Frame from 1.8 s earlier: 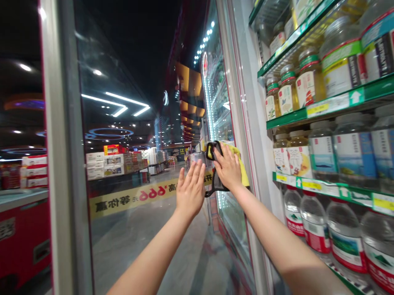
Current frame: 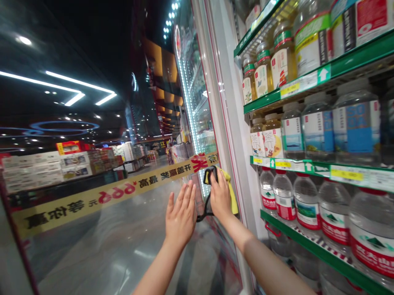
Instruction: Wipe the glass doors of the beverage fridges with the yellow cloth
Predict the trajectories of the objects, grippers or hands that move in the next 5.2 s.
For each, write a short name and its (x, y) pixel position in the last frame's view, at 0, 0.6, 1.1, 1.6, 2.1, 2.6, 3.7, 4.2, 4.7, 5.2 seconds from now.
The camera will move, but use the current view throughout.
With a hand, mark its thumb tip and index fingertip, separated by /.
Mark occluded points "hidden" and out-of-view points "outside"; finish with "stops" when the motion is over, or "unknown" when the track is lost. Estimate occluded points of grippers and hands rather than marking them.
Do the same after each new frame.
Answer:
yellow cloth with black trim: (223, 190) (210, 181) (197, 186) (186, 200) (173, 207) (162, 216) (141, 242) (121, 253) (106, 262) (82, 283)
left hand: (193, 205)/(196, 187) (181, 206)/(178, 187) (160, 211)/(150, 190) (143, 225)/(129, 205) (131, 236)/(114, 216) (118, 247)/(97, 227) (66, 294)/(56, 268) outside outside outside
right hand: (214, 187)/(209, 173) (200, 181)/(194, 169) (185, 187)/(177, 175) (173, 200)/(164, 188) (158, 209)/(149, 197) (145, 219)/(134, 208) (125, 249)/(89, 257) (93, 266)/(53, 277) (69, 280)/(28, 292) outside

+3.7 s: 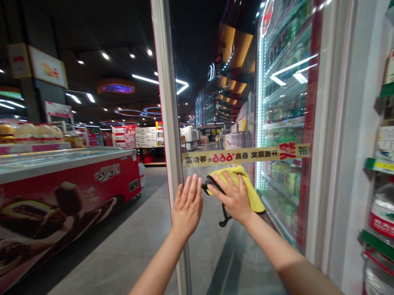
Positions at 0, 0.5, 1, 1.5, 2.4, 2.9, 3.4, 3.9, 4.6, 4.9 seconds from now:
yellow cloth with black trim: (236, 189) (225, 190) (219, 191) (211, 195) (201, 211) (215, 218) (214, 215) (226, 216) (253, 203) (258, 195)
left hand: (199, 197)/(202, 181) (186, 201)/(187, 184) (180, 207)/(177, 190) (177, 213)/(171, 196) (169, 238)/(171, 218) (175, 229)/(173, 212) (179, 222)/(175, 205) (188, 222)/(189, 204) (207, 217)/(213, 200) (213, 211)/(219, 195)
right hand: (224, 189)/(208, 184) (210, 190)/(195, 186) (201, 191)/(188, 187) (195, 200)/(182, 196) (182, 219)/(170, 218) (200, 217)/(187, 212) (198, 214)/(186, 207) (210, 212)/(201, 204) (237, 202)/(230, 192) (244, 195)/(238, 185)

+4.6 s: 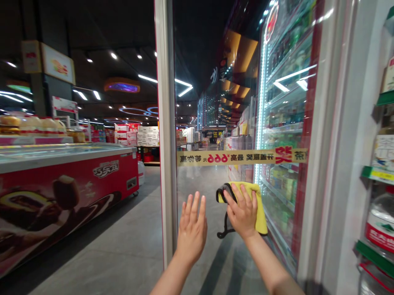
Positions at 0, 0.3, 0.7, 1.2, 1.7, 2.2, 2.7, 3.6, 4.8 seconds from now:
yellow cloth with black trim: (245, 206) (251, 198) (253, 206) (271, 198) (285, 197) (298, 194) (304, 196) (320, 226) (314, 215)
left hand: (199, 218)/(205, 200) (205, 212)/(212, 196) (216, 213)/(222, 197) unknown
right hand: (229, 204)/(223, 193) (238, 197)/(231, 187) (240, 203)/(232, 192) (256, 196)/(249, 185) (269, 193)/(265, 180) (284, 193)/(279, 179) (291, 195)/(285, 179) (315, 220)/(303, 204) (307, 215)/(300, 198)

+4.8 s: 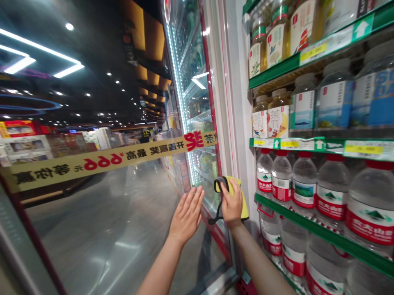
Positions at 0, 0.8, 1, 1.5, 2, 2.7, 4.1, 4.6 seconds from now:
yellow cloth with black trim: (233, 197) (219, 204) (218, 215) (211, 227) (205, 228) (186, 243) (157, 270) (132, 269)
left hand: (199, 211)/(204, 193) (162, 237)/(158, 221) (163, 239)/(160, 223) (163, 242)/(160, 226) (161, 244)/(156, 228) (134, 275)/(122, 260) outside outside
right hand: (229, 199)/(221, 186) (210, 204)/(210, 190) (209, 212)/(206, 199) (199, 227)/(193, 217) (191, 228)/(190, 213) (170, 245)/(159, 237) (136, 281)/(119, 277) (116, 281)/(92, 276)

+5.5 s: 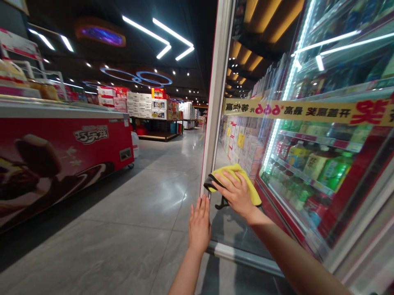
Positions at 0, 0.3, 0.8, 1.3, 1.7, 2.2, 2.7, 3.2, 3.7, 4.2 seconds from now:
yellow cloth with black trim: (235, 184) (224, 174) (225, 177) (235, 191) (240, 214) (247, 219) (258, 221) (275, 212) (283, 198) (300, 213)
left hand: (201, 222)/(208, 198) (202, 224)/(209, 199) (199, 221)/(199, 200) (201, 218)/(202, 197) (206, 223)/(210, 201) (210, 220)/(212, 200) (219, 213)/(218, 196) (242, 217)/(245, 198) (239, 215)/(244, 197) (251, 217)/(263, 200)
right hand: (222, 188)/(211, 182) (213, 182)/(201, 176) (212, 183)/(200, 178) (224, 196)/(213, 185) (226, 216)/(215, 206) (234, 218)/(225, 208) (244, 219)/(236, 209) (259, 211)/(255, 200) (265, 199)/(265, 183) (281, 211)/(282, 198)

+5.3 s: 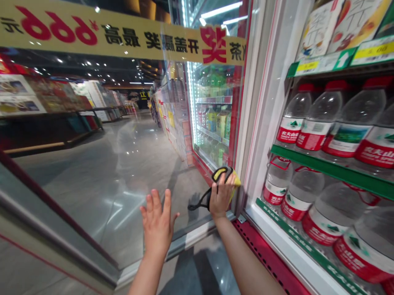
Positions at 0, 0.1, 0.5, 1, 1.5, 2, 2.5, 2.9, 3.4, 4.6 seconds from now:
yellow cloth with black trim: (225, 184) (227, 175) (246, 192) (241, 186) (239, 193) (229, 203) (231, 201) (224, 205) (211, 209) (169, 230)
left hand: (174, 210)/(167, 191) (174, 210)/(167, 192) (172, 208)/(169, 194) (175, 212)/(179, 199) (173, 223)/(176, 208) (171, 229)/(179, 210) (169, 228)/(178, 209) (167, 227)/(178, 207) (161, 231)/(175, 212) (101, 261)/(121, 234)
right hand: (216, 184)/(223, 170) (216, 180)/(220, 165) (245, 191)/(246, 179) (239, 186)/(237, 173) (237, 191)/(238, 173) (225, 201)/(232, 189) (222, 199)/(229, 188) (213, 204)/(217, 191) (202, 209)/(204, 196) (160, 242)/(141, 232)

